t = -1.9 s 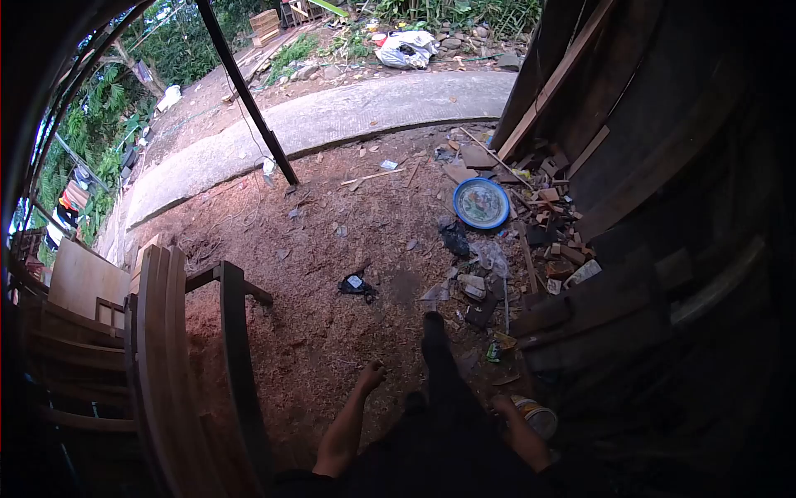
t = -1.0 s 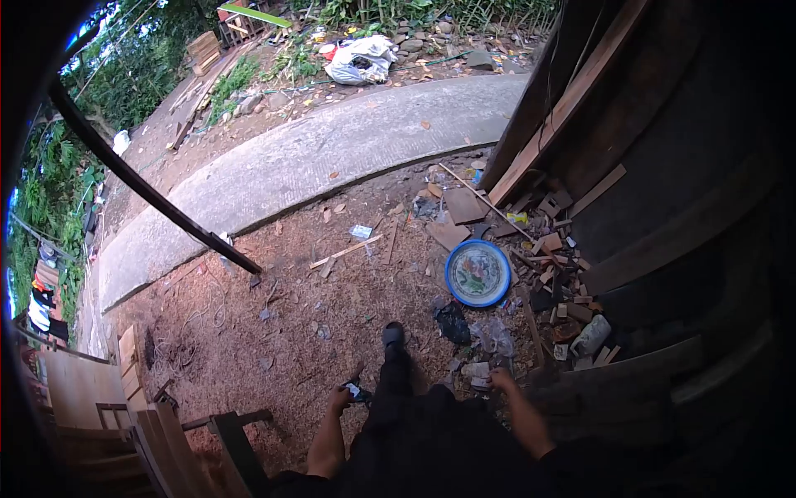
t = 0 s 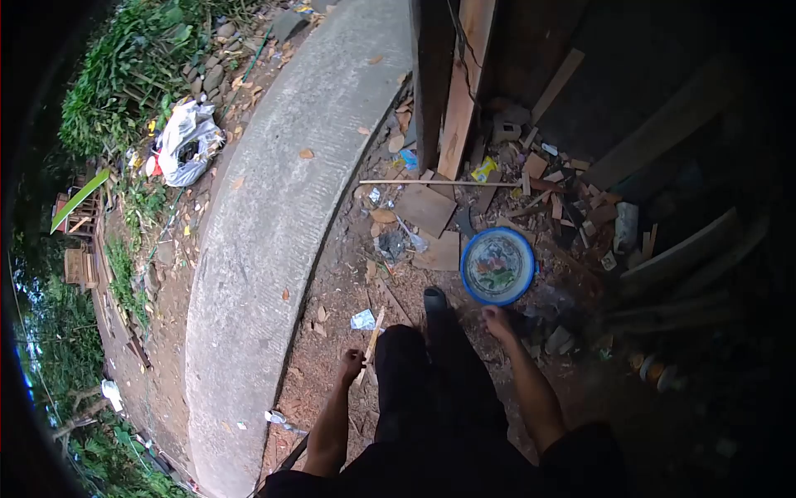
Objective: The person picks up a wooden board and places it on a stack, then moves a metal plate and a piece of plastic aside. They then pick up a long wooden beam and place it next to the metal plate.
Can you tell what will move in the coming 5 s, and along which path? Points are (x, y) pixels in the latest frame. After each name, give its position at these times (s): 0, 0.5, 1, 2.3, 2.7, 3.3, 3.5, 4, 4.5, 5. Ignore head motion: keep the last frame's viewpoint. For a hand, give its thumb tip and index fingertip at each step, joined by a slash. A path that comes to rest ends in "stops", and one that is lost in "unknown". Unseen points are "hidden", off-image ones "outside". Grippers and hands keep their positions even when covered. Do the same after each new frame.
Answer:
dark brown rectangular wooden board: (425, 209) (425, 209) (425, 209) (438, 301) (497, 415) (569, 468) (596, 476) (633, 476) (647, 486) (658, 495)
left hand: (364, 352)/(363, 354) (393, 246)/(391, 245) (391, 210)/(387, 205) (413, 267)/(408, 267) (507, 381)/(498, 371) (605, 441)/(593, 437) (627, 445)/(618, 440) (658, 451)/(651, 450) (669, 467)/(664, 467) (676, 478)/(672, 478)
right hand: (487, 315)/(483, 316) (446, 283)/(450, 280) (437, 234)/(446, 229) (456, 335)/(455, 336) (481, 458)/(479, 449) outside/(544, 494) outside outside outside outside

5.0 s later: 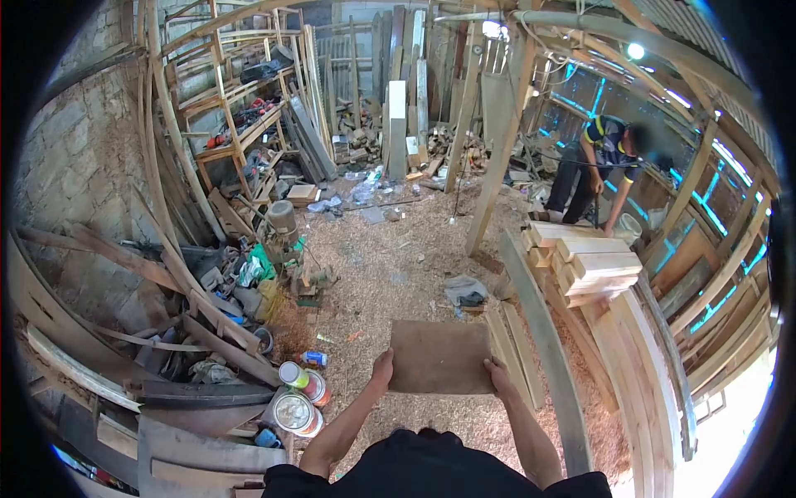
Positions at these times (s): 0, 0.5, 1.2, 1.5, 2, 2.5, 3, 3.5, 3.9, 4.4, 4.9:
dark brown rectangular wooden board: (442, 357) (417, 266) (408, 190) (400, 166) (368, 153) (343, 135) (322, 125) (316, 127) (322, 143) (316, 174) (303, 185)
left hand: (391, 349)/(398, 350) (379, 270)/(386, 273) (380, 193)/(385, 197) (375, 169)/(380, 172) (349, 159)/(351, 163) (327, 139)/(330, 144) (312, 128)/(314, 132) (307, 128)/(310, 132) (320, 146)/(321, 149) (315, 178)/(314, 180) (302, 188)/(300, 191)
right hand: (486, 359)/(481, 355) (451, 260)/(445, 261) (431, 184)/(428, 186) (420, 161)/(417, 164) (384, 143)/(382, 147) (352, 123)/(351, 128) (333, 117)/(333, 121) (321, 119)/(320, 124) (327, 137)/(326, 140) (323, 168)/(321, 169) (310, 181)/(307, 181)

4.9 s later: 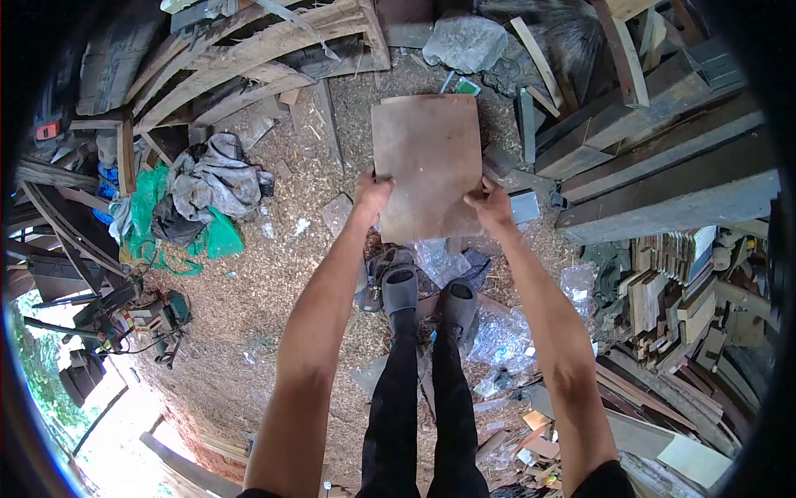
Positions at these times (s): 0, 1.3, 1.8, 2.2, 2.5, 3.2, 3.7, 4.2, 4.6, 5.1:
dark brown rectangular wooden board: (428, 168) (413, 157) (413, 157) hidden hidden hidden hidden hidden hidden hidden
left hand: (395, 181)/(386, 173) (308, 448)/(310, 441) outside outside outside (191, 483)/(194, 479) (169, 466)/(171, 463) (139, 451)/(142, 448) (137, 440)/(140, 439) (106, 418)/(107, 416)
right hand: (466, 197)/(473, 178) (499, 411)/(511, 393) (247, 457)/(240, 439) (165, 484)/(168, 480) (177, 380)/(177, 366) (129, 425)/(130, 421) (126, 427)/(128, 425) (103, 410)/(104, 407) (100, 398)/(102, 397) (95, 395)/(96, 393)

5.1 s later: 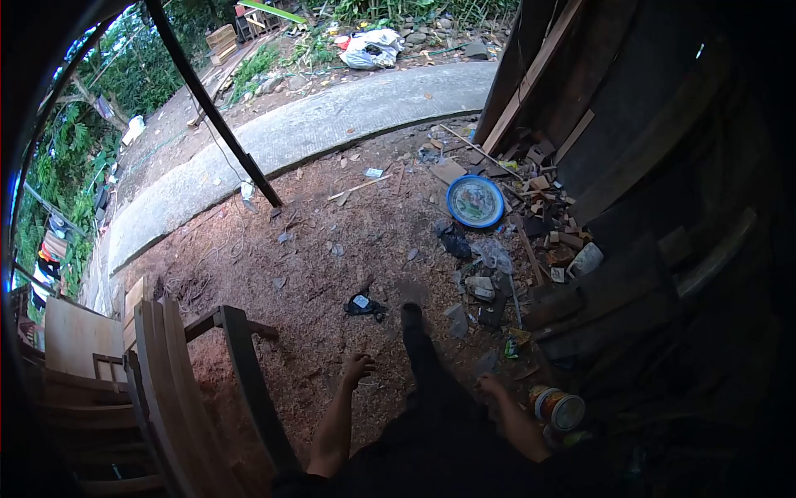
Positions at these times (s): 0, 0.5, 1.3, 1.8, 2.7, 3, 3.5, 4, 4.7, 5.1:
light brown wooden board with a knot: (448, 172) (448, 172) (448, 172) (448, 172) (448, 172) (448, 172) (448, 172) (450, 173) (436, 138) (424, 116)
left hand: (369, 357)/(369, 355) (336, 278)/(336, 281) (349, 147)/(349, 151) (379, 106)/(377, 109) (418, 80)/(418, 82) (429, 79)/(429, 82) (452, 117)/(452, 118) (456, 166)/(461, 168) (448, 132)/(447, 135) (440, 109)/(439, 113)
right hand: (478, 378)/(477, 378) (456, 282)/(454, 285) (410, 204)/(407, 209) (418, 164)/(417, 169) (371, 136)/(370, 139) (396, 118)/(395, 120) (428, 129)/(428, 132) (442, 168)/(435, 178) (425, 136)/(423, 142) (406, 113)/(408, 117)

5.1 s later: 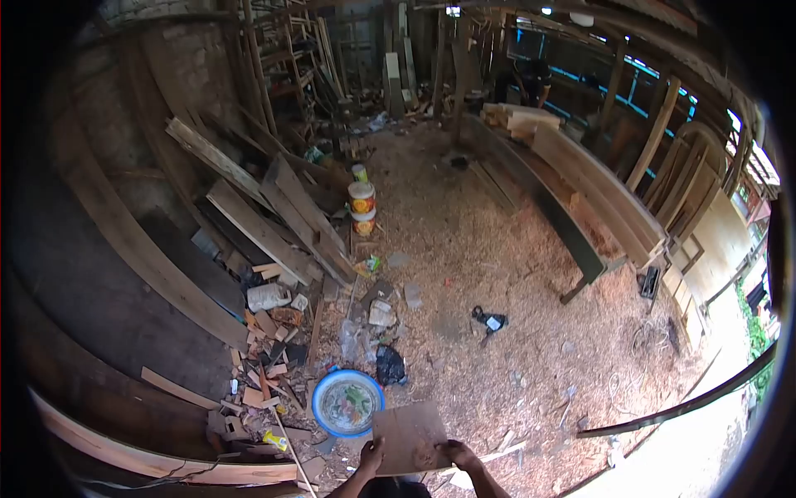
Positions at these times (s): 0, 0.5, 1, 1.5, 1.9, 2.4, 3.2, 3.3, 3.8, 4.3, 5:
light brown wooden board with a knot: (412, 438) (441, 334) (452, 227) (453, 161) (442, 147) (429, 118) (413, 92) (412, 92) (406, 80) (391, 79) (375, 72)
left hand: (383, 439)/(383, 444) (412, 332)/(410, 340) (428, 225)/(426, 236) (430, 166)/(433, 174) (425, 152)/(426, 157) (414, 125)/(415, 131) (405, 98)/(399, 98) (405, 99)/(401, 99) (401, 86)/(396, 87) (387, 85)/(382, 85) (372, 77)/(367, 79)
right hand: (441, 449)/(438, 447) (471, 345)/(470, 343) (478, 241)/(475, 242) (472, 168)/(470, 172) (460, 152)/(458, 156) (443, 120)/(442, 124) (423, 96)/(422, 97) (421, 95)/(421, 96) (413, 86)/(414, 84) (399, 83)/(399, 83) (381, 76)/(380, 77)

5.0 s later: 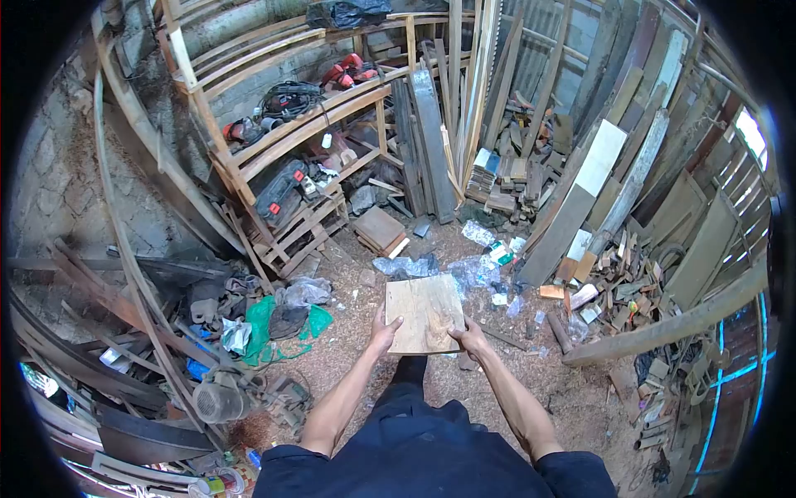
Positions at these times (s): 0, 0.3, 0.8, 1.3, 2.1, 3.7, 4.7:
light brown wooden board with a knot: (425, 315) (437, 234) (414, 183) (417, 165) (390, 212) (373, 218) hidden
left hand: (404, 319)/(390, 303) (421, 246)/(409, 238) (401, 201)/(386, 201) (410, 191)/(406, 200) (390, 233)/(387, 237) (409, 270)/(408, 274) (468, 378)/(467, 380)
right hand: (450, 330)/(453, 315) (461, 251)/(461, 246) (437, 195)/(434, 193) (434, 174)/(431, 177) (415, 221)/(412, 219) (450, 241)/(449, 241) (386, 322)/(383, 325)

